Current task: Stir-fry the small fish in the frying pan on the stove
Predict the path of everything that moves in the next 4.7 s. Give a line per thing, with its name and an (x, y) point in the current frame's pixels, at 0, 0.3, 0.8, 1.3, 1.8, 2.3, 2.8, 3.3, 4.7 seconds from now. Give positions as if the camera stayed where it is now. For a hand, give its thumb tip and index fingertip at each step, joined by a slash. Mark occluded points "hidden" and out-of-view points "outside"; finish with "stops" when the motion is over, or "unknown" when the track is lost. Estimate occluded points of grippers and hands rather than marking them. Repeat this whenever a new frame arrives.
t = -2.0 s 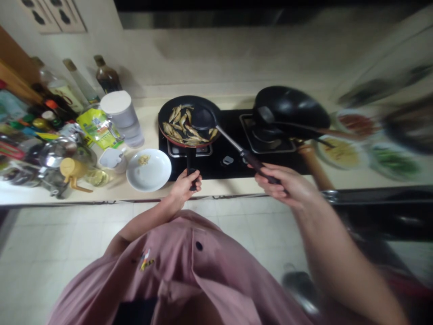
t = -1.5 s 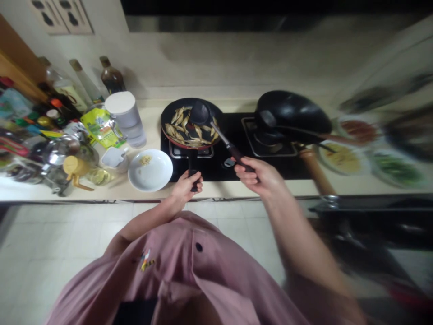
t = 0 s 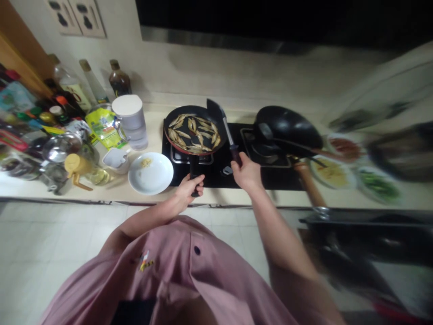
black spatula with steel shaft: (226, 129) (224, 137) (226, 141) (231, 141) (225, 148) (240, 133) (226, 133) (232, 115) (230, 136)
right hand: (233, 162)/(234, 157) (230, 164)/(232, 159) (230, 171)/(233, 167) (234, 176)/(237, 171) (228, 182)/(231, 177) (250, 168)/(246, 168) (243, 161)/(242, 160) (249, 148)/(246, 147) (248, 165)/(251, 155)

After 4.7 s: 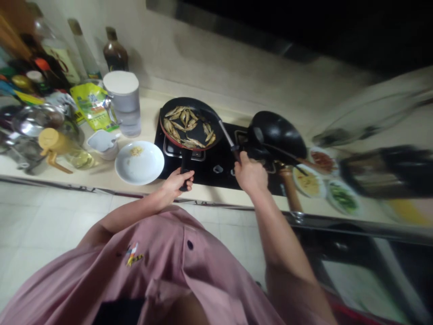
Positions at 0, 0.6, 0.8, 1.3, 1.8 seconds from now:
black spatula with steel shaft: (225, 134) (222, 130) (225, 135) (219, 135) (214, 137)
right hand: (238, 164)/(243, 155) (236, 162)/(235, 150) (241, 167)/(239, 154) (237, 163)/(235, 152) (234, 166)/(232, 155)

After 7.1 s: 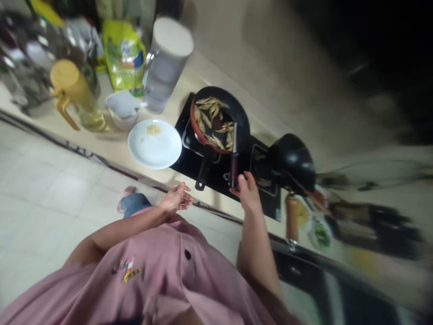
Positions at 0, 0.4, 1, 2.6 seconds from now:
black spatula with steel shaft: (235, 144) (235, 137) (261, 163) (262, 159)
left hand: (186, 182)/(189, 190) (205, 161)/(203, 174) (215, 172)/(206, 170) (219, 173)/(208, 172)
right hand: (240, 175)/(243, 172) (229, 162)/(230, 158) (255, 210)/(248, 203) (270, 202)/(265, 202)

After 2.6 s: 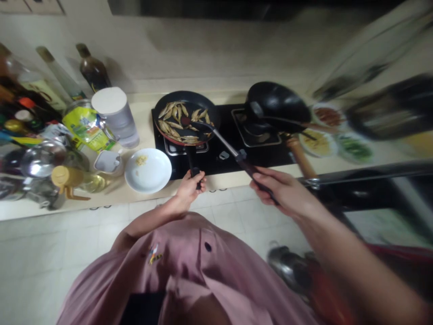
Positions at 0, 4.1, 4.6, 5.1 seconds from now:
black spatula with steel shaft: (227, 144) hidden (240, 132) (231, 141)

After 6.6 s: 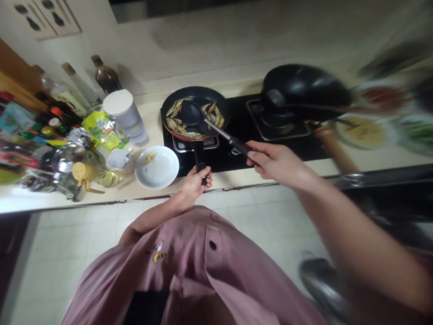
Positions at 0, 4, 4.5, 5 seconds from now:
black spatula with steel shaft: (216, 129) (204, 114) (207, 117) (204, 120)
right hand: (250, 153)/(245, 144) (225, 144)/(220, 138) (227, 152)/(229, 137) (219, 150)/(218, 138)

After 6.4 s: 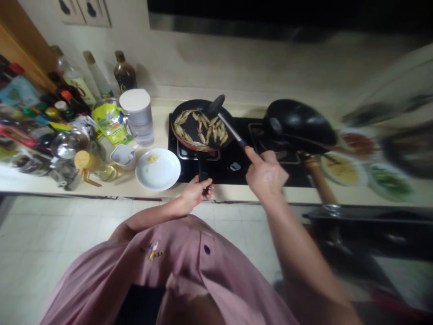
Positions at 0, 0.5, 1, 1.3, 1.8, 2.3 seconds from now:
black spatula with steel shaft: (229, 126) (232, 129) (227, 129) (214, 122) (207, 123) (211, 137)
right hand: (254, 164)/(247, 148) (241, 162)/(247, 149) (237, 158)/(238, 146) (230, 150)/(228, 137) (228, 153)/(224, 140) (238, 166)/(232, 151)

